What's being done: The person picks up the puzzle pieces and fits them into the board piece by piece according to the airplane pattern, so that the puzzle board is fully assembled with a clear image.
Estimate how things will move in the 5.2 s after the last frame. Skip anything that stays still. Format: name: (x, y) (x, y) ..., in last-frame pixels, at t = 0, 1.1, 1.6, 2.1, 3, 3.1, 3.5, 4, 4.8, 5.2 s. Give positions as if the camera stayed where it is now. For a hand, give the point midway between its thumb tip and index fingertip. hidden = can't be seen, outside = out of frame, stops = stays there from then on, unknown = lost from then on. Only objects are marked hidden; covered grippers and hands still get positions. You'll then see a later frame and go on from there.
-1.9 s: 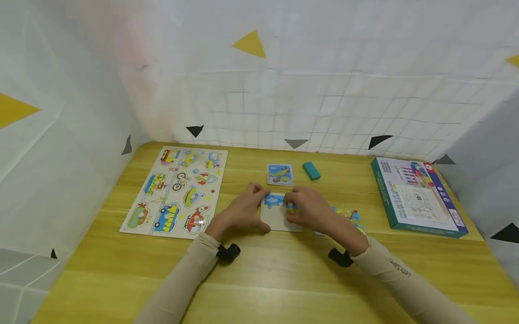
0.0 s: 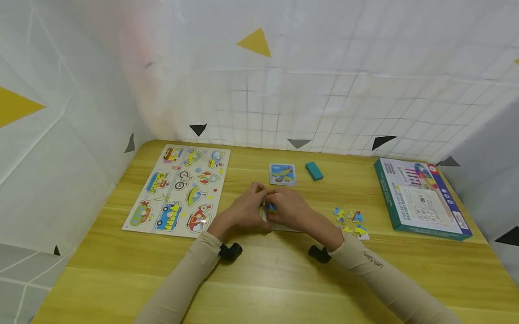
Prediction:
right hand: (271, 212) (272, 212) (271, 213) (275, 209) (316, 206) (318, 206) (330, 208) (339, 213) (336, 215) (334, 214)

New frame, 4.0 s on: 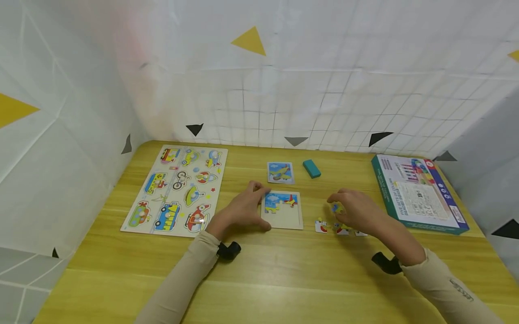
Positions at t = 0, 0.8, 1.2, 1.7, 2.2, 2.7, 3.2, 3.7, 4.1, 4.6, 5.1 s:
yellow and blue fuselage puzzle piece: (337, 209) (334, 207) (333, 207) (329, 205) (320, 203) (312, 202) (303, 203) (296, 204) (291, 205) (285, 206) (281, 206)
right hand: (337, 210) (334, 212) (332, 211) (329, 209) (319, 208) (311, 206) (303, 207) (296, 208) (291, 209) (287, 209) (283, 210)

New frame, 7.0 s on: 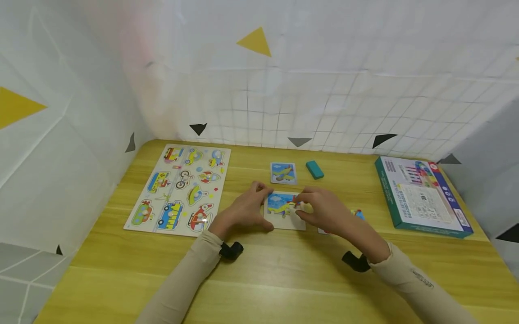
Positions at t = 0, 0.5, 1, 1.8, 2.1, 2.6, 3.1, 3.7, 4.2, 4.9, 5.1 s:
blue puzzle piece with red and yellow detail: (358, 214) (358, 214) (358, 214) (358, 214) (358, 215) (357, 213) (357, 214) (357, 213) (357, 213) (353, 209) (349, 208)
right hand: (301, 210) (320, 208) (333, 208) (352, 213) (356, 214) (355, 216) (355, 216) (356, 214) (355, 214) (350, 209) (347, 208)

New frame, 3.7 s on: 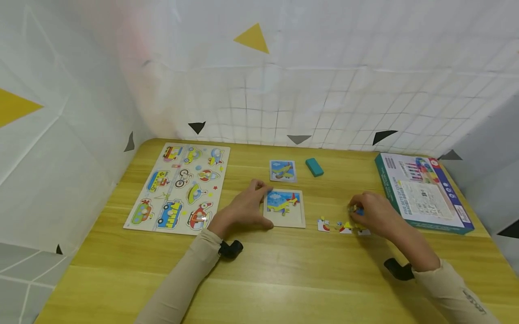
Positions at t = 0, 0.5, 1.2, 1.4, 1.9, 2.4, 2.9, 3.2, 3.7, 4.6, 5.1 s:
blue puzzle piece with red and yellow detail: (357, 210) (357, 210) (352, 206) (348, 205) (339, 204) (330, 203) (322, 204) (318, 204) (307, 204) (298, 206) (294, 208)
right hand: (356, 211) (355, 211) (350, 206) (346, 205) (338, 205) (330, 204) (321, 205) (316, 205) (306, 206) (297, 208) (294, 209)

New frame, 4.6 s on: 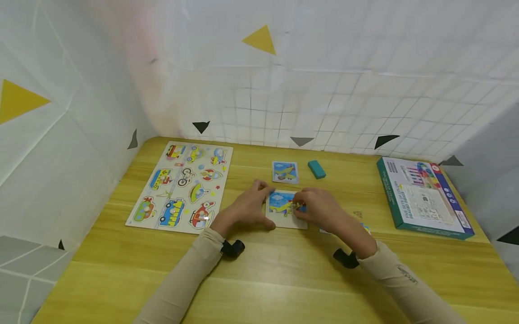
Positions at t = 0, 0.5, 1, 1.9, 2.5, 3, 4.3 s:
right hand: (299, 209) (296, 211) (295, 211) (300, 205) (317, 209) (324, 221) (324, 228)

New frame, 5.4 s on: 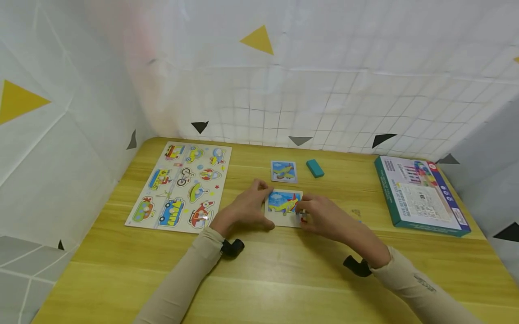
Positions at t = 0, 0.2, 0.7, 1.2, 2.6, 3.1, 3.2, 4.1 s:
white puzzle piece with red airplane nose: (305, 216) (300, 216) (293, 216) (284, 216) (275, 220) stops
right hand: (303, 220) (299, 220) (291, 220) (284, 219) (278, 219) (277, 219) (277, 219) (315, 221)

